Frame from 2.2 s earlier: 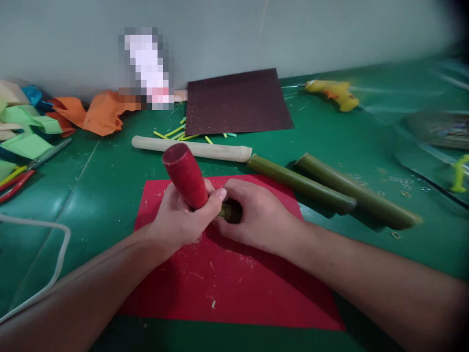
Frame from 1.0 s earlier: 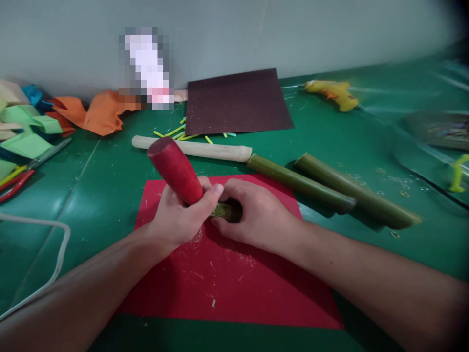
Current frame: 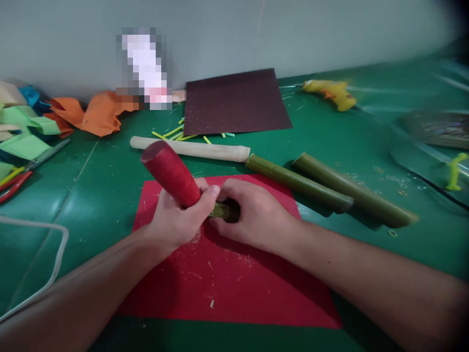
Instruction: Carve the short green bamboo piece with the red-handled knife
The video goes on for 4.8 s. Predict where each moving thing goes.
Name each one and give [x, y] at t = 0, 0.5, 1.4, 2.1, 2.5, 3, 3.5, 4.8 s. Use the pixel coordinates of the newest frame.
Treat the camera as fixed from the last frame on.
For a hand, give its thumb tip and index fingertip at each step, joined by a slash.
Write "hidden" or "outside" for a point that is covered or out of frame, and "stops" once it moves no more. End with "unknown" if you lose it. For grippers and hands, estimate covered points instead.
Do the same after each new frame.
red-handled knife: [176, 179] [183, 179] [179, 181] [168, 180] [184, 182] [173, 175] [187, 178] [183, 178]
left hand: [214, 188]/[203, 210] [219, 187]/[208, 204] [216, 190]/[201, 213] [214, 180]/[207, 195] [219, 190]/[204, 210] [214, 181]/[207, 198] [219, 189]/[208, 204] [219, 189]/[204, 208]

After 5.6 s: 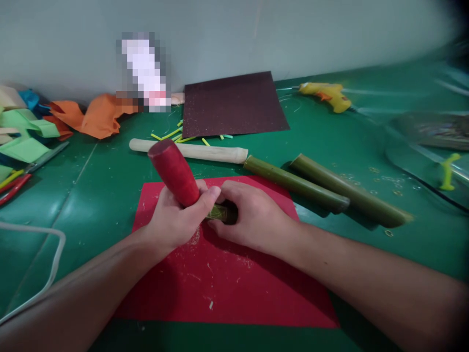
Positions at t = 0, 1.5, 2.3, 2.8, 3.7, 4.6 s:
red-handled knife: [178, 177] [168, 175] [175, 179] [166, 177] [171, 175] [182, 178]
left hand: [215, 189]/[201, 210] [211, 183]/[200, 205] [215, 189]/[203, 209] [209, 178]/[204, 197] [213, 186]/[202, 209] [219, 188]/[208, 202]

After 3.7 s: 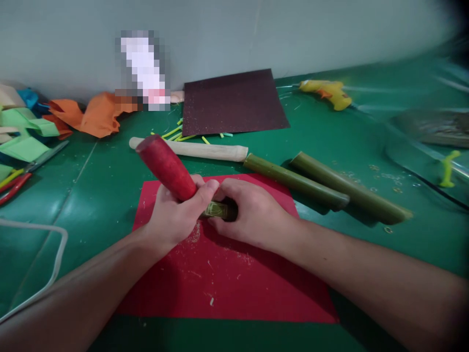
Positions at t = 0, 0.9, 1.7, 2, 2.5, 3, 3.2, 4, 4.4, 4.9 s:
red-handled knife: [171, 173] [182, 176] [180, 179] [169, 174] [188, 179] [175, 176] [184, 178] [188, 182] [170, 182] [191, 183]
left hand: [213, 184]/[203, 206] [219, 186]/[209, 200] [218, 188]/[208, 203] [212, 178]/[203, 196] [221, 192]/[209, 207] [215, 187]/[203, 208] [220, 190]/[207, 206] [221, 192]/[209, 210] [216, 183]/[207, 196] [224, 194]/[210, 213]

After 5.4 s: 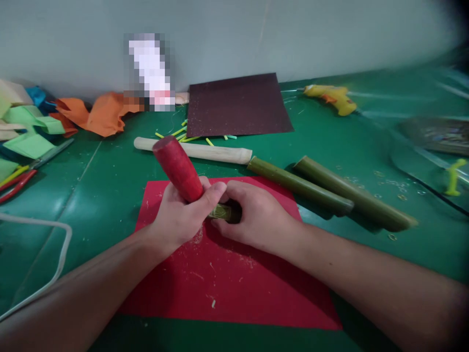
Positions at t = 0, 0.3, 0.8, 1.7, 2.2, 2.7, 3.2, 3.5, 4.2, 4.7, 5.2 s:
red-handled knife: [182, 174] [193, 180] [188, 174] [185, 173] [179, 178] [192, 179] [172, 177] [194, 181] [191, 179] [183, 173] [191, 178]
left hand: [219, 186]/[206, 208] [228, 191]/[214, 209] [224, 186]/[209, 203] [220, 187]/[207, 207] [219, 183]/[210, 196] [226, 191]/[212, 207] [218, 179]/[208, 198] [228, 194]/[213, 210] [227, 193]/[212, 209] [222, 187]/[209, 204] [227, 191]/[213, 207]

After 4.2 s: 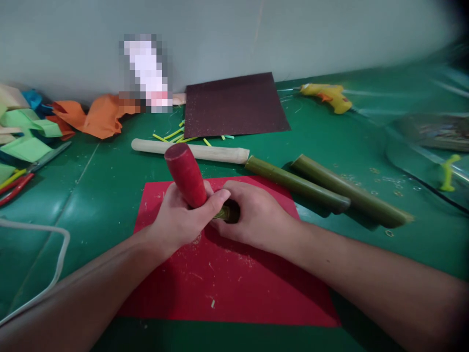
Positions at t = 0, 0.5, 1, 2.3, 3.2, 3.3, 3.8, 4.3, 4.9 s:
red-handled knife: [188, 180] [180, 174] [188, 178] [172, 177] [182, 179] [175, 182] [185, 179] [170, 173] [186, 179]
left hand: [224, 192]/[209, 209] [219, 187]/[207, 204] [224, 191]/[211, 207] [217, 182]/[209, 195] [221, 189]/[212, 202] [217, 183]/[209, 197] [223, 191]/[209, 208] [214, 181]/[207, 194] [224, 190]/[210, 209]

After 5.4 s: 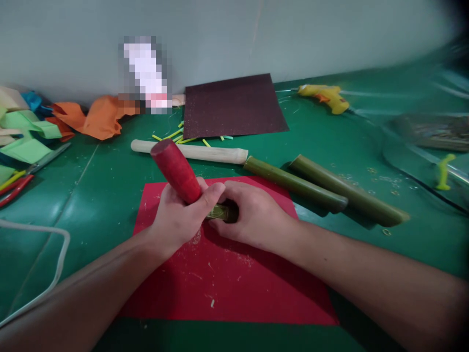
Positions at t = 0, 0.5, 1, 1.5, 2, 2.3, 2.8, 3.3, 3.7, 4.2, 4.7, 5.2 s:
red-handled knife: [180, 175] [187, 175] [182, 175] [176, 178] [186, 179] [172, 183] [145, 191] [133, 207] [152, 201] [160, 210] [250, 177] [264, 173]
short green bamboo piece: [223, 212] [224, 211] [224, 212] [222, 211] [226, 211] [221, 211] [221, 211] [212, 209] [213, 201] [206, 211] [196, 199] [204, 196]
left hand: [218, 186]/[205, 207] [221, 189]/[209, 204] [220, 186]/[206, 206] [221, 181]/[210, 196] [225, 191]/[209, 209] [220, 182]/[211, 196] [185, 172]/[203, 199] [182, 189]/[181, 194] [187, 189]/[186, 193] [193, 201]/[188, 192] [205, 223]/[197, 192] [188, 198]/[192, 187]
right hand: [217, 219]/[214, 207] [219, 218]/[216, 207] [217, 219]/[217, 208] [217, 220]/[214, 207] [217, 219]/[221, 210] [218, 218]/[218, 208] [220, 219]/[217, 210] [220, 215]/[214, 204] [213, 214]/[211, 197] [200, 223]/[188, 198] [217, 194]/[213, 188] [213, 171]/[225, 171]

